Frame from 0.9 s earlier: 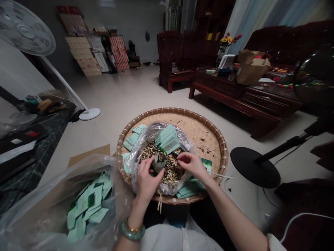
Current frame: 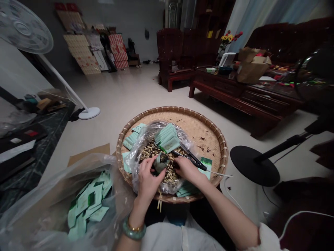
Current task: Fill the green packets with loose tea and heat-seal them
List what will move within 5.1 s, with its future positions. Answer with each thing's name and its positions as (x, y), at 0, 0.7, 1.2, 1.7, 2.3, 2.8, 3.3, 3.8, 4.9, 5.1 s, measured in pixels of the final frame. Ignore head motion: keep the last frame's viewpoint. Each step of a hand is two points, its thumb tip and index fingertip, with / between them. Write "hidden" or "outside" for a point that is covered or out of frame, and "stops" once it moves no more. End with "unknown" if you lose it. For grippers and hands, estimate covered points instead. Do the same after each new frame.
green tea packet: (160, 163) (160, 164) (161, 163) (161, 163) (160, 164) (163, 165) (165, 167) (174, 170) (170, 176) (169, 179)
left hand: (162, 168)/(158, 155) (162, 168)/(158, 156) (162, 168)/(158, 156) (163, 168)/(159, 156) (162, 169)/(158, 156) (164, 170)/(160, 157) (167, 170)/(160, 154) (172, 176)/(169, 181) (172, 179)/(173, 171) (167, 180)/(172, 170)
right hand: (179, 170)/(174, 166) (176, 166)/(174, 167) (175, 168)/(171, 167) (172, 153)/(171, 153) (166, 166)/(163, 160) (168, 157)/(165, 155) (167, 163)/(168, 164) (175, 156)/(176, 161) (181, 180)/(176, 171) (183, 183)/(177, 183)

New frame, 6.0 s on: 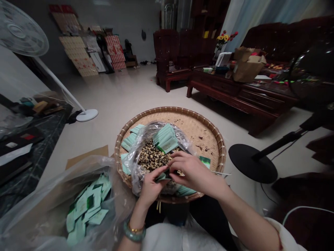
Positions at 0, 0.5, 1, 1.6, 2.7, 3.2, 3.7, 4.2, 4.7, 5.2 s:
green tea packet: (163, 176) (164, 179) (163, 179) (162, 179) (161, 178) (166, 186) (168, 177) (164, 175) (167, 178) (168, 183)
black handheld heat sealer: (190, 160) (190, 160) (190, 160) (190, 160) (190, 160) (190, 160) (190, 160) (187, 154) (187, 165) (180, 165)
left hand: (168, 179)/(168, 167) (164, 182)/(166, 169) (162, 180)/(165, 166) (161, 179)/(160, 165) (162, 180)/(159, 167) (165, 169)/(167, 171) (175, 173)/(173, 172) (171, 171)/(170, 169) (175, 174)/(174, 171) (175, 178)/(176, 176)
right hand: (170, 174)/(170, 177) (177, 164)/(173, 163) (170, 178)/(171, 176) (175, 166)/(174, 168) (172, 173)/(167, 163) (165, 167)/(167, 169) (170, 159)/(170, 161) (185, 161)/(185, 148) (186, 174)/(181, 161) (179, 171)/(174, 168)

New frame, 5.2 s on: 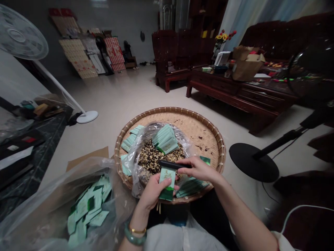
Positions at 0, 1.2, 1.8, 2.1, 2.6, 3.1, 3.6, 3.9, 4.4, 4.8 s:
green tea packet: hidden hidden hidden hidden hidden (171, 148) (165, 163) stops
black handheld heat sealer: (177, 166) (178, 163) (183, 166) (201, 174) stops
left hand: (174, 179)/(175, 177) (171, 176)/(172, 175) (171, 178)/(171, 179) (173, 181)/(172, 183) (108, 182)/(120, 157) (160, 167)/(152, 155) (161, 169)/(156, 168) (159, 171)/(155, 169) stops
right hand: (178, 172)/(174, 168) (178, 170)/(174, 164) (177, 160)/(174, 159) (164, 163)/(170, 170) (172, 146)/(172, 139) (179, 146)/(176, 145) (178, 154)/(173, 148) (176, 159)/(170, 151) (174, 159)/(169, 151) (176, 160)/(173, 149)

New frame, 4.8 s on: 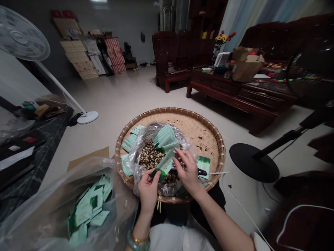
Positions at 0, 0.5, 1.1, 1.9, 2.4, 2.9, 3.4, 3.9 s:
right hand: (176, 159)/(173, 149) (175, 157)/(174, 153) (175, 161)/(174, 149) (180, 162)/(176, 156) (178, 162)/(175, 158) (176, 163)/(174, 153) (177, 162)/(176, 154) (176, 161)/(175, 160)

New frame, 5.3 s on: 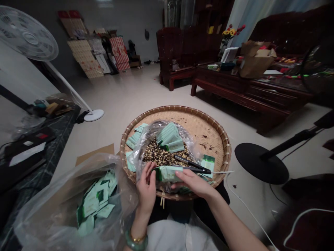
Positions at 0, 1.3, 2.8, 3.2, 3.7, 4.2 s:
green tea packet: (169, 174) (160, 173) (159, 162) stops
left hand: (156, 172)/(154, 162) (161, 177)/(158, 167) (161, 166)/(156, 154) stops
right hand: (175, 172)/(167, 177) (152, 161)/(142, 153) (174, 155)/(164, 155) (172, 156)/(164, 156) (172, 155)/(165, 157) (169, 156)/(162, 156)

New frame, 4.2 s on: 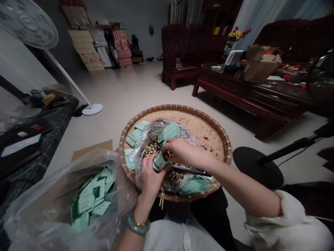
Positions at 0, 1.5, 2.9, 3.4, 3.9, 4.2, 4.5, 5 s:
green tea packet: (160, 162) (163, 163) (169, 173) (168, 171) (164, 170) (164, 170) (171, 171) (174, 172)
black handheld heat sealer: (192, 170) (192, 170) hidden hidden (186, 166) (191, 160) (187, 165) (185, 155)
left hand: (165, 164)/(158, 154) (166, 171)/(163, 167) (168, 167)/(169, 166) (175, 173)/(172, 170) (173, 172)/(170, 168) (174, 174)/(169, 169) (181, 176)/(176, 172) (182, 178)/(178, 175)
right hand: (171, 157)/(164, 156) (172, 155)/(171, 157) (168, 159)/(173, 165) (171, 156)/(170, 158) (187, 172)/(183, 158) (189, 169)/(187, 156) (186, 173)/(179, 158) (182, 163)/(179, 154)

